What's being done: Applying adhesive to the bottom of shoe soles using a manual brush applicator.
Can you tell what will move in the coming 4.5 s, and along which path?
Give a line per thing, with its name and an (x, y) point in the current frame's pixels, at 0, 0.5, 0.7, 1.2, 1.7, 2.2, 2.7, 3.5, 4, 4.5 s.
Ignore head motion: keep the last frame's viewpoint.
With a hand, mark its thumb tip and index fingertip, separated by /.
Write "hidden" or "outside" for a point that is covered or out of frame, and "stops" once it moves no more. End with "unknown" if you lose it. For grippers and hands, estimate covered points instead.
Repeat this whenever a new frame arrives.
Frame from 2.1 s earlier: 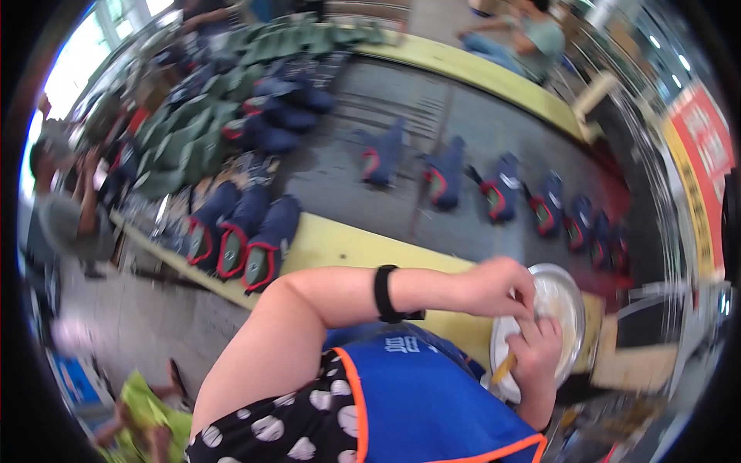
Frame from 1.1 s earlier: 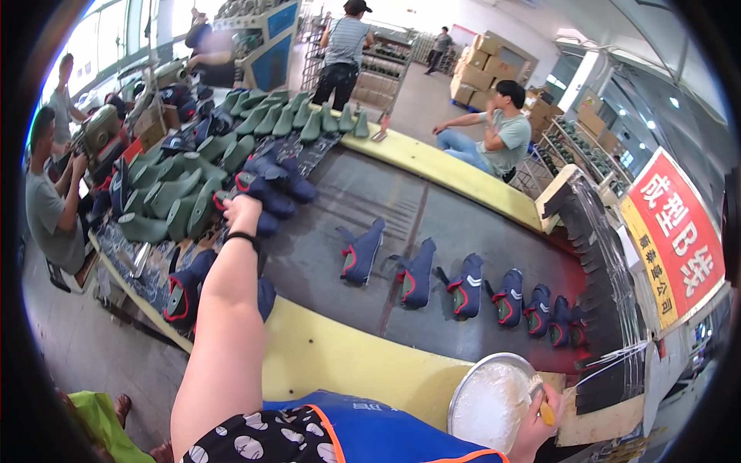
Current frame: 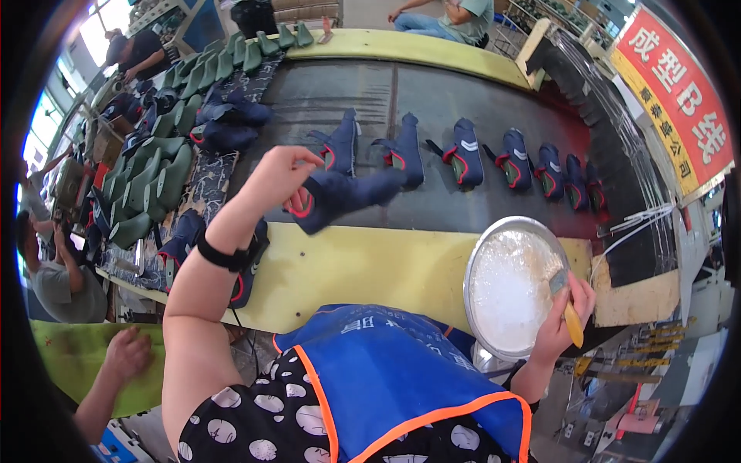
yellow-handled glue brush: (568, 310) (548, 307) (527, 298) (542, 299) (512, 319) (521, 306) (525, 294) (517, 294) (514, 285) (512, 285)
navy shoe with red trim: (342, 194) (370, 273) (381, 270) (402, 256) (442, 296) (435, 300) (436, 297) (441, 284) (427, 301) (425, 304)
left hand: (311, 167)/(320, 167) (353, 270)/(340, 228) (362, 295)/(351, 226) (389, 263)/(379, 234) (441, 298)/(450, 271) (434, 296)/(442, 282) (420, 302)/(438, 272) (419, 298)/(437, 250) (416, 298)/(433, 279) (415, 293)/(432, 276)
right hand: (568, 290)/(573, 277) (538, 297)/(544, 297) (520, 294)/(527, 297) (535, 293)/(540, 292) (503, 315)/(508, 306) (505, 301)/(516, 292) (514, 284)/(519, 289) (509, 283)/(511, 294) (498, 274)/(506, 279) (494, 290)/(500, 284)

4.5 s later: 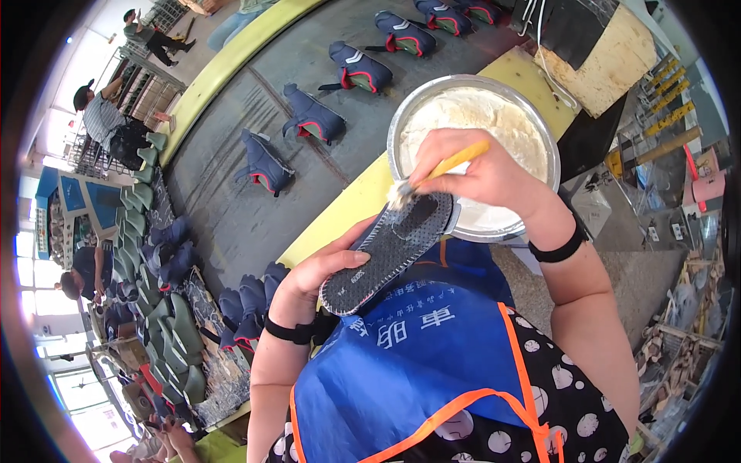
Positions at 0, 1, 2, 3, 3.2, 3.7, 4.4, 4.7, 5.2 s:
yellow-handled glue brush: (438, 171) (535, 111) (491, 94) (505, 100) (503, 107) (540, 128) (513, 138) (497, 140) (498, 135)
navy shoe with red trim: (388, 252) (256, 192) (267, 174) stops
navy shoe with red trim: (176, 266) (176, 266) (198, 262) (245, 238) (248, 236) (248, 219) (331, 249) stops
navy shoe with red trim: hidden (173, 237) hidden (237, 278) (255, 268) (255, 268) (255, 268) (253, 262) (225, 258)
left hand: (362, 256)/(380, 219) (249, 189)/(233, 198) (236, 252)/(232, 248) (217, 275)/(209, 280) (225, 259)/(220, 234) (248, 246)/(237, 216) (247, 267)/(241, 247) (243, 278)/(234, 264) (183, 282)/(175, 269)
right hand: (424, 192)/(422, 182) (525, 103)/(523, 103) (484, 90)/(484, 92) (497, 95)/(497, 95) (498, 100)/(496, 101) (534, 121)/(530, 120) (506, 131)/(505, 130) (494, 134)/(492, 133) (492, 129)/(492, 128)

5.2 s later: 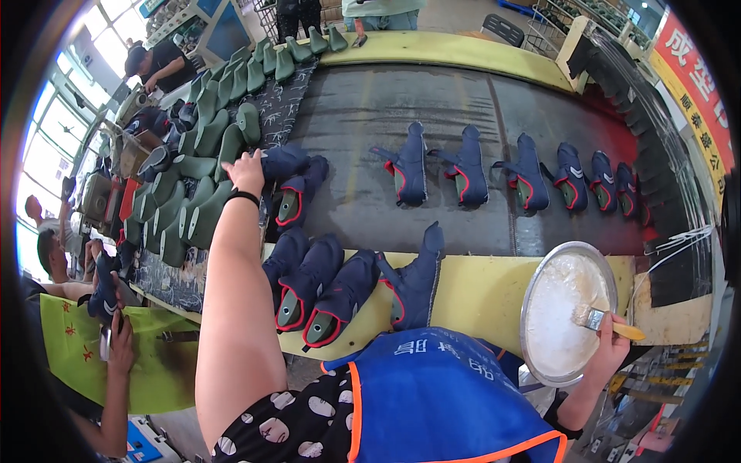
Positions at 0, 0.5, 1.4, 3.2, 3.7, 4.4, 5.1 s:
yellow-handled glue brush: (607, 323) (603, 323) (580, 328) (596, 341) (563, 356) (611, 343) (585, 340)
navy shoe with red trim: (417, 280) (417, 280) (414, 273) (503, 335) (512, 314) (500, 336) (503, 343)
navy shoe with red trim: (278, 162) (282, 183) (307, 192) stops
left hand: (254, 167)/(258, 148) (285, 193)/(269, 178) (422, 297)/(418, 262) (491, 356)/(511, 309) (494, 344)/(512, 285) (480, 343)/(496, 316) (478, 351)/(501, 314)
right hand: (609, 317)/(607, 315) (606, 316)/(604, 312) (573, 325)/(578, 326) (588, 329)/(590, 336) (565, 341)/(564, 352) (595, 334)/(604, 330) (574, 336)/(578, 339)

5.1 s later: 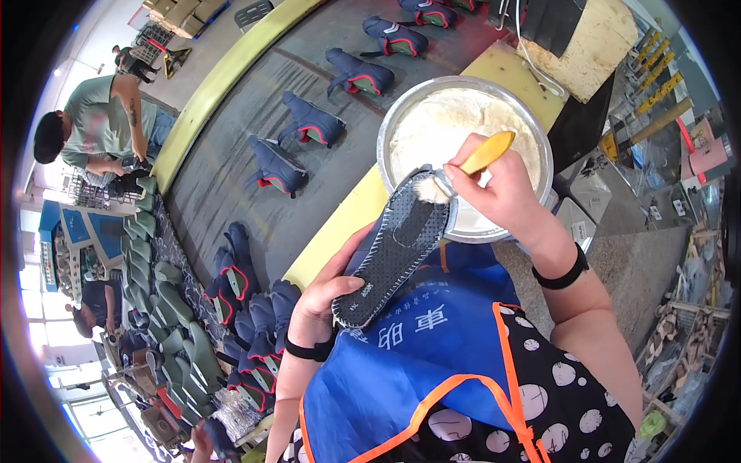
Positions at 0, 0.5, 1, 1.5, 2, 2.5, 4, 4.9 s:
yellow-handled glue brush: (465, 168) (516, 145) (543, 131) (532, 119) (551, 119) (519, 126) (507, 138) (488, 161)
navy shoe with red trim: (394, 249) (286, 201) (252, 194) (268, 179) stops
navy shoe with red trim: (240, 260) (240, 260) (240, 260) (228, 245) (208, 268) (206, 245) (411, 173) (422, 188)
left hand: (358, 284)/(381, 226) (284, 221)/(312, 204) (278, 198)/(241, 202) (265, 252)/(235, 244) (243, 271)/(216, 271) (230, 239)/(211, 240) (365, 252)/(359, 202) (384, 243)/(396, 210)
right hand: (447, 177)/(456, 175) (507, 134)/(511, 144) (538, 117)/(540, 127) (526, 105)/(526, 114) (540, 107)/(545, 115) (509, 116)/(511, 121) (496, 136)/(501, 130) (470, 169)/(464, 160)

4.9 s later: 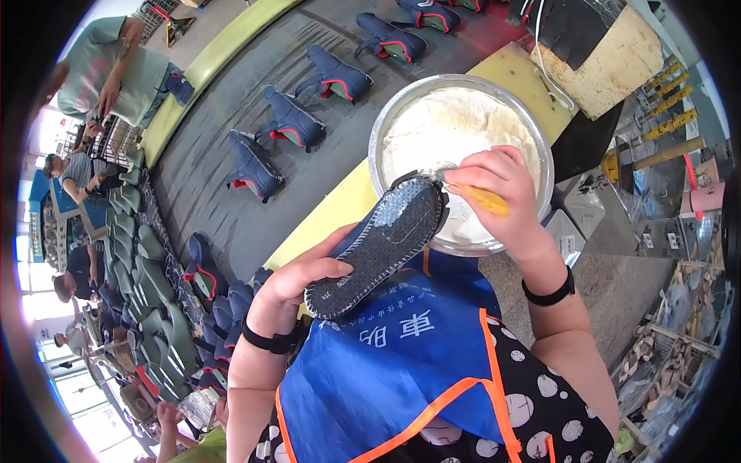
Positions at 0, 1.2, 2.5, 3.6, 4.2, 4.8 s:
yellow-handled glue brush: (472, 192) (440, 223) (456, 177) (529, 153) (520, 145) (505, 149)
navy shoe with red trim: (377, 247) (366, 234) (361, 254) (240, 177) (246, 182) (246, 182)
navy shoe with red trim: (204, 267) (204, 267) (204, 267) (204, 267) (199, 242) (203, 265)
left hand: (348, 269)/(368, 226) (341, 281)/(341, 219) (313, 289)/(343, 245) (252, 197)/(222, 193) (220, 228)/(211, 232) (223, 260)/(208, 255)
right hand: (451, 198)/(445, 188) (413, 216)/(425, 224) (435, 196)/(432, 183) (521, 147)/(519, 142) (509, 141)/(508, 135) (491, 150)/(492, 140)

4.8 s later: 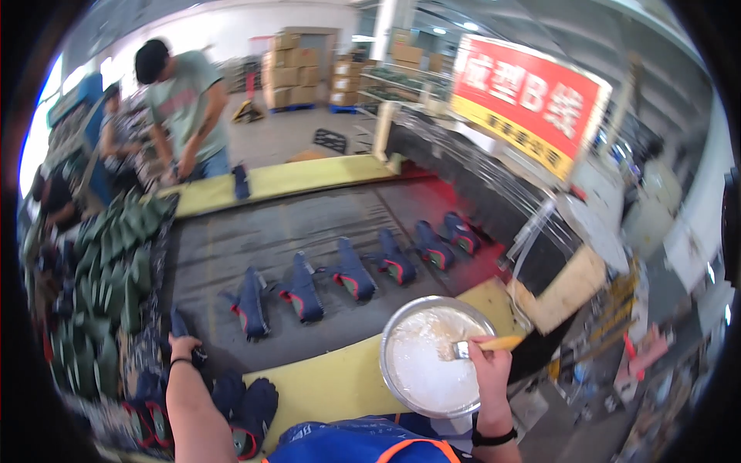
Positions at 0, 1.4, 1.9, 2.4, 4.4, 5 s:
yellow-handled glue brush: (477, 346) (473, 349) (438, 381) (448, 369) (443, 361) (440, 350)
navy shoe with red trim: (183, 332) (404, 370) (418, 378) (416, 387) (390, 382) (384, 398)
left hand: (198, 342)/(186, 328) (352, 398)/(345, 363) (374, 400)/(373, 373) (366, 400)/(377, 389) (351, 410)/(353, 367) (343, 417)/(356, 384)
right hand: (469, 346)/(471, 340) (458, 354)/(464, 352) (430, 384)/(432, 378) (436, 368)/(441, 362) (429, 357)/(435, 361) (425, 349)/(432, 351)

